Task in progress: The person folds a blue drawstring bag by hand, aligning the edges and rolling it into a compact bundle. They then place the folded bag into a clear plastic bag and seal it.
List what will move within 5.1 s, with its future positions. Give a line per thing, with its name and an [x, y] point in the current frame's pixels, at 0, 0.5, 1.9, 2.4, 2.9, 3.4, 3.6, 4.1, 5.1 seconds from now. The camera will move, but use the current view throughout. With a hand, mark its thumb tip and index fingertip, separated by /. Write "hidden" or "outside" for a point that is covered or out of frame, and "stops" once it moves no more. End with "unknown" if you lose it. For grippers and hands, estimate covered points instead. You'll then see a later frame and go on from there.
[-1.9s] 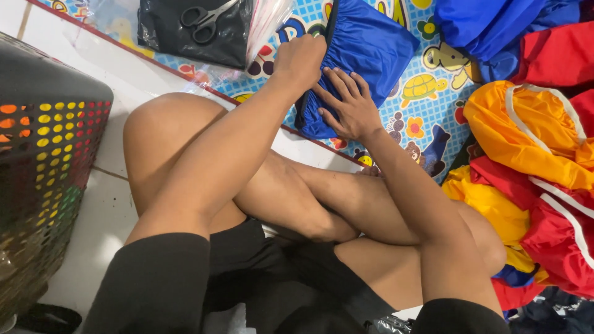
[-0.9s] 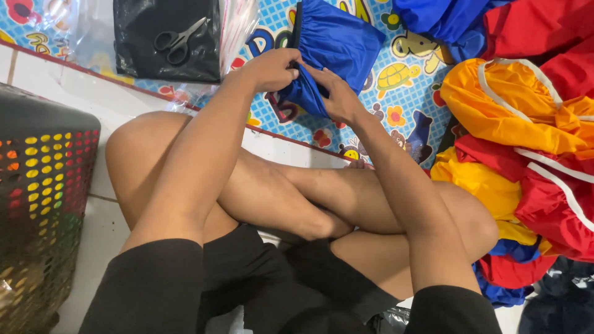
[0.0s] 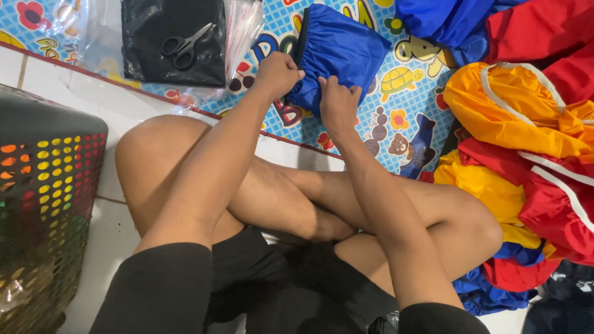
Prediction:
blue fabric bag with black trim: [339, 56] [339, 56] [327, 80] [320, 83] [326, 78] [330, 82] [335, 90] [367, 118] [361, 62]
left hand: [300, 73]/[296, 76] [298, 74]/[292, 79] [288, 69]/[295, 75] [289, 52]/[288, 57] [290, 53]/[285, 61] [297, 75]/[299, 61] [315, 77]/[318, 47] [372, 63]/[349, 79] [307, 21]/[311, 49]
right hand: [321, 79]/[327, 92] [324, 74]/[331, 84] [306, 102]/[311, 113] [307, 66]/[306, 55] [302, 61]/[302, 49] [313, 75]/[322, 62] [327, 81]/[335, 59] [383, 77]/[382, 77] [421, 82]/[418, 79]

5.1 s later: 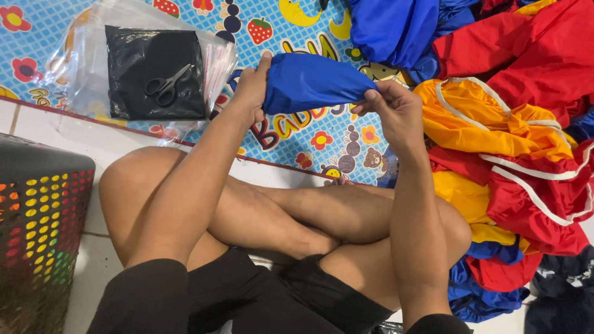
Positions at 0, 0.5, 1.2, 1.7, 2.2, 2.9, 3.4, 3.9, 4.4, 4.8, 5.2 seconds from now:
blue fabric bag with black trim: [316, 82] [311, 73] [316, 104] [316, 102] [309, 98] [305, 104] [293, 101] stops
left hand: [263, 52]/[273, 76] [269, 36]/[275, 53] [295, 54]/[298, 70] [299, 55]/[286, 63] [273, 66]/[266, 79] [271, 86]/[256, 86] [266, 117]/[272, 84] [281, 117]/[271, 88] [288, 126]/[268, 88] [287, 137]/[269, 89] [275, 99]/[270, 85]
right hand: [368, 94]/[365, 91] [370, 98]/[366, 101] [375, 87]/[361, 79] [378, 80]/[357, 83] [360, 86]/[362, 81] [277, 103]/[275, 80] [295, 96]/[297, 74] [311, 97]/[320, 74] [283, 109]/[278, 86] [306, 94]/[314, 71] [314, 90]/[324, 73]

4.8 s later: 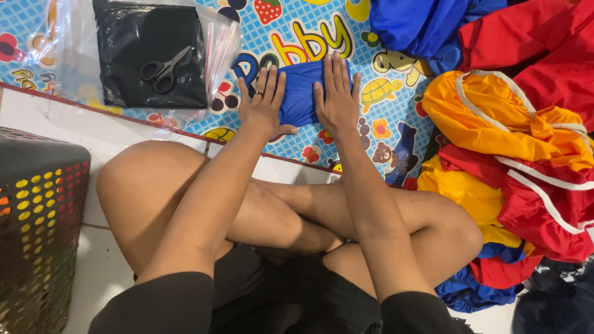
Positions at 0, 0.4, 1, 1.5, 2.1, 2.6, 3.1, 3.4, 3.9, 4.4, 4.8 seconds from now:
left hand: [296, 128]/[278, 74] [285, 88]/[279, 70] [285, 105]/[278, 97] [288, 124]/[296, 102] [300, 117]/[299, 105] [300, 89]/[291, 84] [296, 87]/[288, 80] [290, 85]/[280, 80] [283, 73]/[273, 64] [310, 100]/[313, 71] [313, 101]/[315, 71]
right hand: [318, 83]/[329, 57] [329, 80]/[341, 60] [317, 153]/[306, 121] [314, 135]/[316, 111] [339, 73]/[300, 99] [316, 88]/[320, 91] [319, 80]/[323, 83] [318, 81]/[323, 91] [318, 82]/[324, 89] [341, 77]/[333, 84] [339, 79]/[332, 83]

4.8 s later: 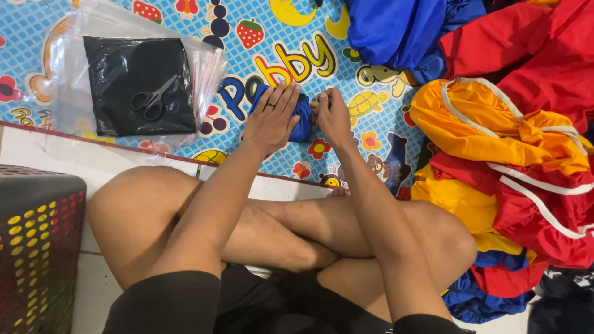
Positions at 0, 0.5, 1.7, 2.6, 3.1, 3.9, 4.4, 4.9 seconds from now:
blue fabric bag with black trim: [286, 113] [285, 115] [308, 108] [301, 61] [291, 50] [315, 64] [300, 59] [297, 68]
left hand: [300, 115]/[300, 87] [287, 109]/[286, 89] [319, 88]/[302, 81] [276, 55]/[285, 54] [284, 56]/[290, 51] [292, 62]/[303, 56] [260, 53]/[276, 52] [267, 58]/[275, 59]
right hand: [324, 93]/[318, 97] [334, 107]/[328, 108] [335, 86]/[337, 82] [321, 96]/[322, 83] [358, 77]/[344, 70] [361, 80]/[347, 93] [305, 97]/[314, 85] [331, 86]/[327, 94]

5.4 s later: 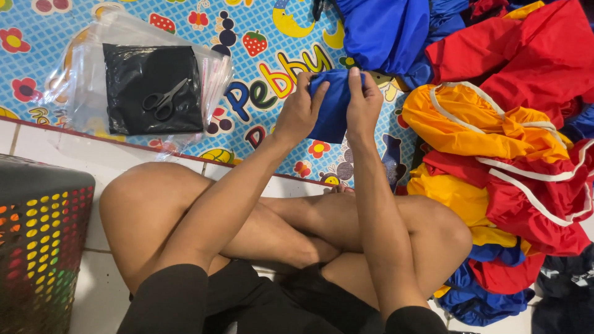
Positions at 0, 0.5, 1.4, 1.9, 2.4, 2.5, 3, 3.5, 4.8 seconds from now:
blue fabric bag with black trim: [331, 104] [324, 94] [316, 103] [314, 128] [313, 98] [309, 99] [309, 110] stops
left hand: [326, 88]/[318, 80] [304, 73]/[305, 79] [311, 74]/[305, 74] [322, 84]/[318, 76] [305, 67]/[293, 79] [298, 69]/[291, 77] [295, 82]/[288, 96] [297, 87]/[284, 90] [309, 120]/[319, 96]
right hand: [356, 72]/[345, 79] [348, 71]/[339, 92] [340, 79]/[333, 80] [329, 89]/[327, 106] [339, 83]/[330, 109] [336, 83]/[326, 110] [332, 92]/[327, 104] [333, 98]/[335, 101] [308, 116]/[325, 96]

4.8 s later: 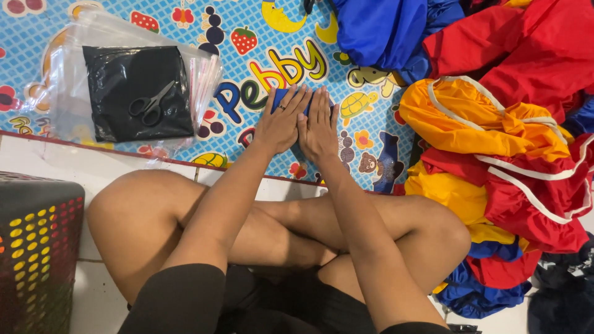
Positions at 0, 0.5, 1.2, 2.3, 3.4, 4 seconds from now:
blue fabric bag with black trim: [299, 113] [297, 122] [304, 89] [298, 107] stops
left hand: [300, 117]/[310, 93] [294, 116]/[295, 93] [302, 90]/[302, 81] [293, 96]/[289, 76] [252, 47]/[255, 45] [176, 83]/[156, 86]
right hand: [300, 114]/[316, 92] [303, 115]/[321, 86] [348, 115]/[351, 88] [311, 103]/[321, 81] [330, 94]/[349, 77] [220, 131]/[216, 127]

